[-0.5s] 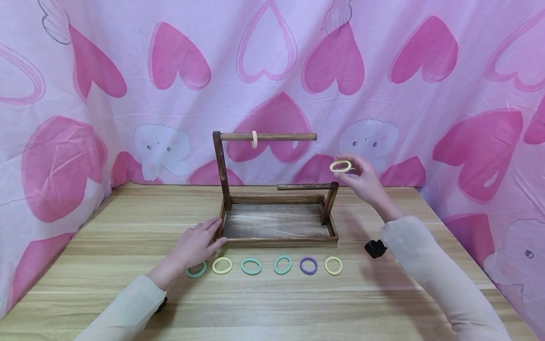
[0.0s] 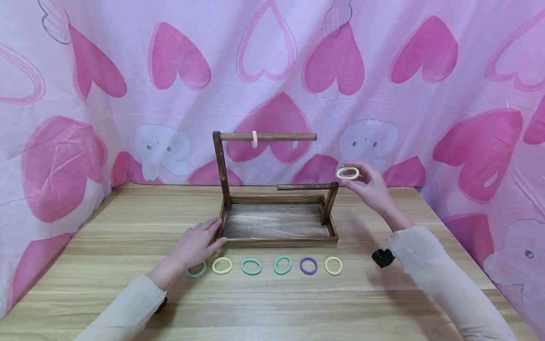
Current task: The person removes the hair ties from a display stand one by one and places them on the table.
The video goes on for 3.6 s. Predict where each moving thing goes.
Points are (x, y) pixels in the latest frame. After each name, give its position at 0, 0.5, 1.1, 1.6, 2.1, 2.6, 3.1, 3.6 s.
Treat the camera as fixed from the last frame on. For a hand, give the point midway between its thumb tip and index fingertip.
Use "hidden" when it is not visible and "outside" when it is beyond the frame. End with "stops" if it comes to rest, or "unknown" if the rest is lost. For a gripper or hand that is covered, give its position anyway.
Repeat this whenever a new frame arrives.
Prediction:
yellow hair tie: (347, 173) (353, 183) (357, 196) (360, 210) (361, 222) (362, 235) (361, 247) (361, 257)
right hand: (345, 174) (352, 184) (355, 198) (358, 211) (360, 225) (361, 239) (362, 252) (360, 262)

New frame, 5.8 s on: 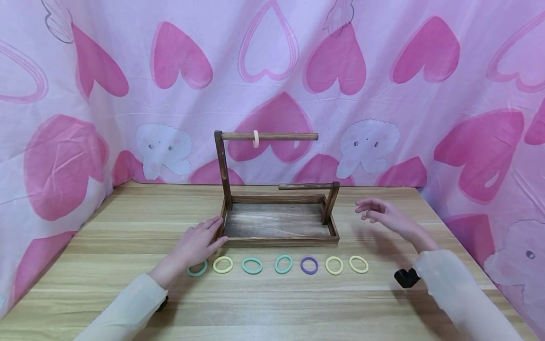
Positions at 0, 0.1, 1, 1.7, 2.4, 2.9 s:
right hand: (363, 209) (363, 205) (356, 178) (352, 154) (339, 130) (317, 127)

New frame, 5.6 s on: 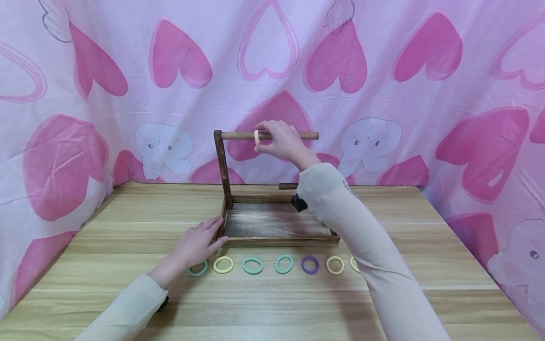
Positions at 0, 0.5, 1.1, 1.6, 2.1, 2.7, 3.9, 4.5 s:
peach hair tie: (256, 138) (258, 136) (259, 136) (263, 135) (266, 134) (275, 135) (293, 136) (305, 137)
right hand: (254, 139) (257, 139) (255, 138) (261, 138) (264, 136) (271, 135) (288, 136) (301, 136)

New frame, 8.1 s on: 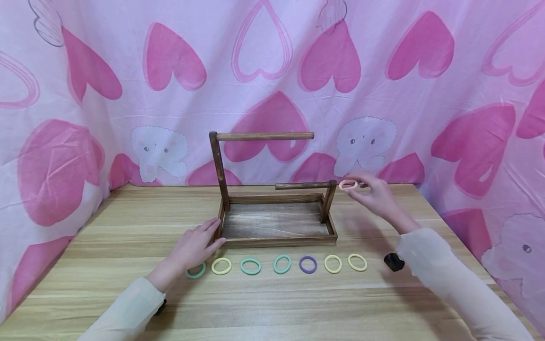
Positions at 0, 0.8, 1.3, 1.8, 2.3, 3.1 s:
peach hair tie: (347, 185) (359, 200) (365, 211) (369, 223) (378, 237) (383, 255)
right hand: (349, 185) (360, 200) (366, 212) (372, 224) (379, 239) (385, 257)

